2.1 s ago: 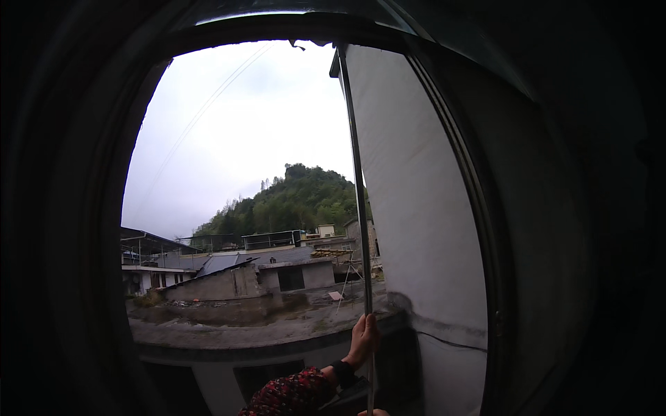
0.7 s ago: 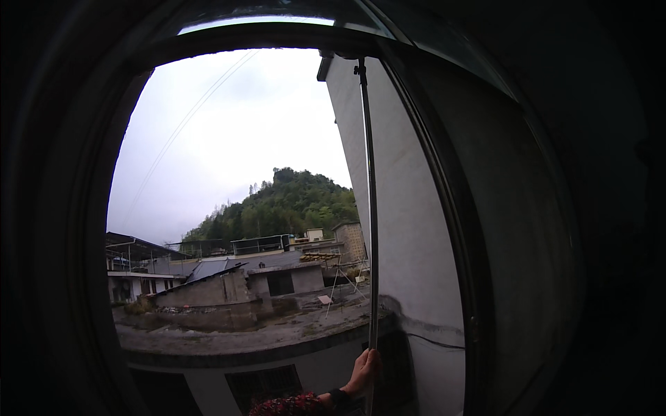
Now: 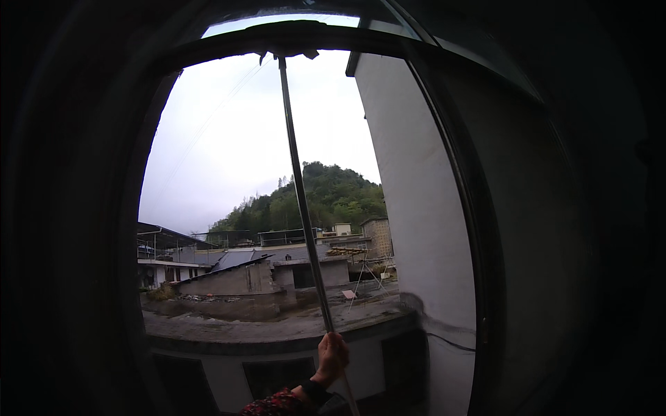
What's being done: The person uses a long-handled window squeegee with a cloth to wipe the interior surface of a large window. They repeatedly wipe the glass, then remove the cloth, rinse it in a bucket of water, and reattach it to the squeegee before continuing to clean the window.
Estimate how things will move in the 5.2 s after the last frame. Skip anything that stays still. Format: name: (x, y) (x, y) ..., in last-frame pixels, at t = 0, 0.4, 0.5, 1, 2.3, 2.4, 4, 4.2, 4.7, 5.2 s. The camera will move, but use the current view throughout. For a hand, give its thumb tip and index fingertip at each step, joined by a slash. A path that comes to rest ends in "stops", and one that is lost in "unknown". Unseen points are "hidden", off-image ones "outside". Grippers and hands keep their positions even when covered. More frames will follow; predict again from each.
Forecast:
long-handled window squeegee: (308, 229) (274, 240) (272, 248) (284, 285) (270, 390) (270, 394) (312, 407) (314, 388) (326, 370) (299, 337)
tan and grey striped cloth: (288, 47) (265, 57) (265, 64) (259, 154) (144, 324) (146, 328) (180, 411) outside (259, 409) (278, 382)
left hand: (329, 333)/(340, 341) (294, 343)/(305, 354) (293, 353)/(303, 363) (306, 348)/(301, 340) (171, 325)/(175, 317) (165, 326)/(171, 318) (178, 404)/(184, 405) (203, 406)/(207, 407) (256, 399)/(258, 396) (271, 366)/(276, 362)
right hand: outside outside outside outside outside outside outside outside outside (355, 389)/(371, 393)

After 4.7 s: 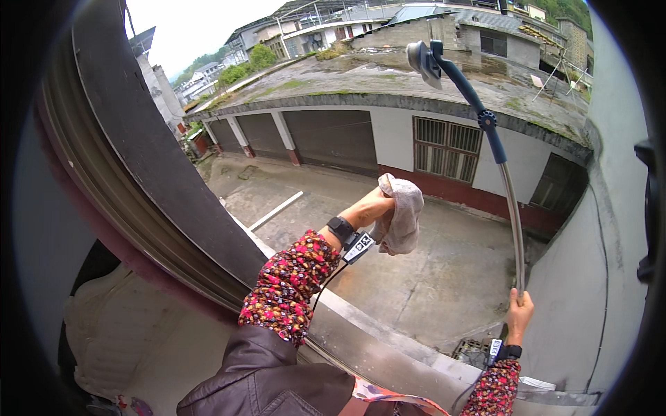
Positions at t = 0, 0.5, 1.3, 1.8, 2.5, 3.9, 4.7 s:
long-handled window squeegee: (507, 182) (493, 120) hidden hidden hidden hidden hidden
tan and grey striped cloth: (402, 214) (443, 213) (537, 225) (574, 340) hidden hidden hidden
left hand: (404, 199)/(409, 193) (445, 180)/(455, 167) (548, 184)/(561, 180) (586, 352)/(627, 299) (574, 274)/(581, 270) outside unknown
right hand: (514, 288)/(518, 305) (526, 238)/(535, 256) (554, 241)/(544, 266) (548, 381)/(555, 355) unknown

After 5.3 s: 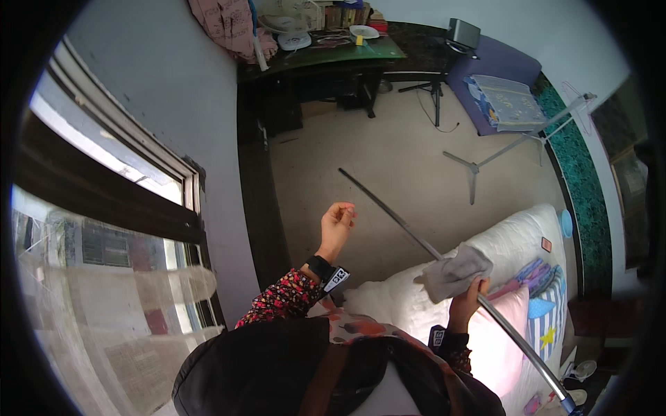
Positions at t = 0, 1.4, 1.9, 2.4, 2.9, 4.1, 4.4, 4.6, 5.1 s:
long-handled window squeegee: (489, 307) (580, 198) (626, 206) (604, 215) (585, 253) (564, 335) (550, 331) (547, 333) (466, 316)
tan and grey striped cloth: (456, 272) (517, 165) (561, 182) (573, 223) (561, 250) (523, 237) (513, 225) (496, 226) (447, 204)
left hand: (351, 208)/(354, 208) (506, 170)/(518, 159) (561, 177)/(567, 179) (580, 208)/(579, 217) (571, 238)/(566, 251) (529, 245)/(523, 252) (520, 228)/(513, 235) (498, 239)/(490, 244) (443, 246)/(438, 251)
right hand: (478, 278)/(473, 270) (526, 159)/(522, 161) (521, 189)/(522, 205) (479, 229)/(480, 246) (460, 236)/(454, 244) (524, 224)/(519, 221) (509, 222)/(503, 221) (495, 210)/(490, 209) (445, 166)/(440, 161)

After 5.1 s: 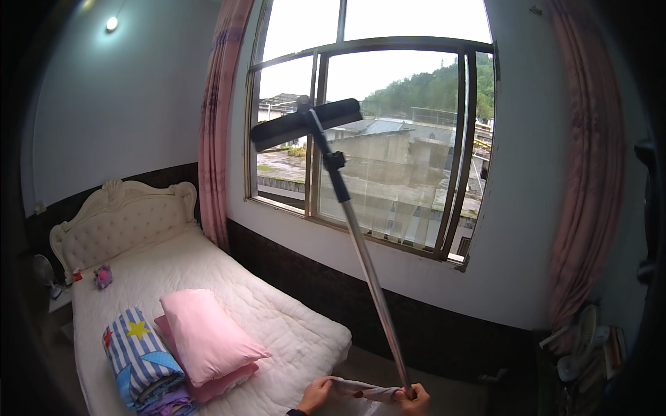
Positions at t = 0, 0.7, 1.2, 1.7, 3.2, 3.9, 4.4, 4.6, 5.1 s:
long-handled window squeegee: (364, 255) (409, 280) (417, 293) (413, 307) (349, 235) (352, 249) (348, 291) (336, 298) (342, 305)
tan and grey striped cloth: (361, 399) (341, 363) (365, 333) (361, 334) (381, 284) (318, 251) (319, 232) (317, 226) (313, 237)
left hand: (331, 383)/(331, 379) (337, 335)/(340, 341) (348, 299)/(351, 303) (362, 313)/(365, 313) (375, 276)/(379, 286) (310, 234)/(312, 236) (306, 206)/(310, 211) (307, 205)/(311, 209) (297, 215)/(299, 217)
right hand: (401, 392)/(407, 395) (405, 402)/(409, 409) (418, 407)/outside (421, 407)/(429, 415) (404, 286)/(404, 281) (399, 297)/(399, 299) (398, 324)/(404, 329) (402, 332)/(406, 337) (410, 340)/(409, 343)

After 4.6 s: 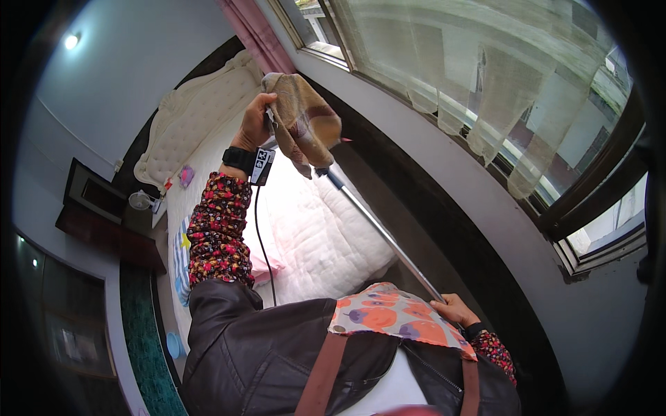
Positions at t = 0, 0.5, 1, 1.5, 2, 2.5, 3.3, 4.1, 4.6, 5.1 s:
long-handled window squeegee: (366, 215) (373, 228) (399, 214) (402, 193) (391, 190) (358, 146) (348, 81) (310, 11) outside outside
tan and grey striped cloth: (304, 122) (318, 130) (332, 123) (333, 115) (318, 108) (289, 60) outside outside outside outside
left hand: (272, 93)/(289, 93) (277, 104)/(290, 103) (285, 119)/(291, 105) (281, 123)/(275, 93) (266, 111)/(260, 98) (367, 192)/(370, 180) (338, 65)/(344, 65) (319, 27)/(321, 23) (314, 1)/outside outside
right hand: (431, 304)/(435, 311) (434, 321)/(434, 320) (448, 313)/(453, 318) (450, 306)/(455, 312) (433, 298)/(439, 304) (398, 242)/(404, 249) (436, 205)/(440, 209) (332, 86)/(332, 89) (336, 78)/(336, 80) (335, 50)/(336, 51)

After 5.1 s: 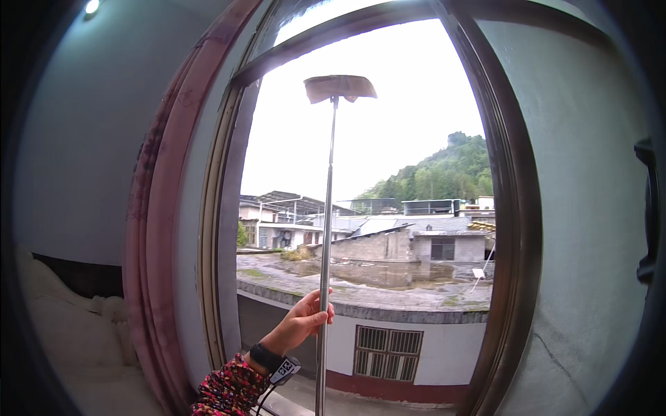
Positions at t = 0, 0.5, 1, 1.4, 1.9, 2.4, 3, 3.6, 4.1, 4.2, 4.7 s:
long-handled window squeegee: (327, 239) (359, 206) (380, 136) (384, 107) (417, 145) (430, 175) (444, 167) (464, 212) (453, 180) (454, 175) (458, 209)
tan and grey striped cloth: (340, 87) (332, 64) (296, 15) (291, 13) hidden hidden outside (404, 18) outside outside (418, 22)
left hand: (327, 311)/(333, 289) (332, 272)/(338, 264) (335, 291)/(347, 292) (352, 305)/(362, 308) (384, 256)/(392, 243) (424, 249)/(437, 244) (452, 188)/(451, 201) (441, 344)/(436, 350) (458, 230)/(454, 239) (459, 232)/(455, 242) (437, 327)/(434, 334)
right hand: (324, 413)/(320, 412) (355, 328)/(352, 327) (398, 215)/(395, 219) (404, 156)/(404, 166) (414, 279)/(418, 289) (411, 339)/(411, 346) (342, 394)/(356, 388) (342, 405)/(356, 399) (344, 407)/(359, 402) stops

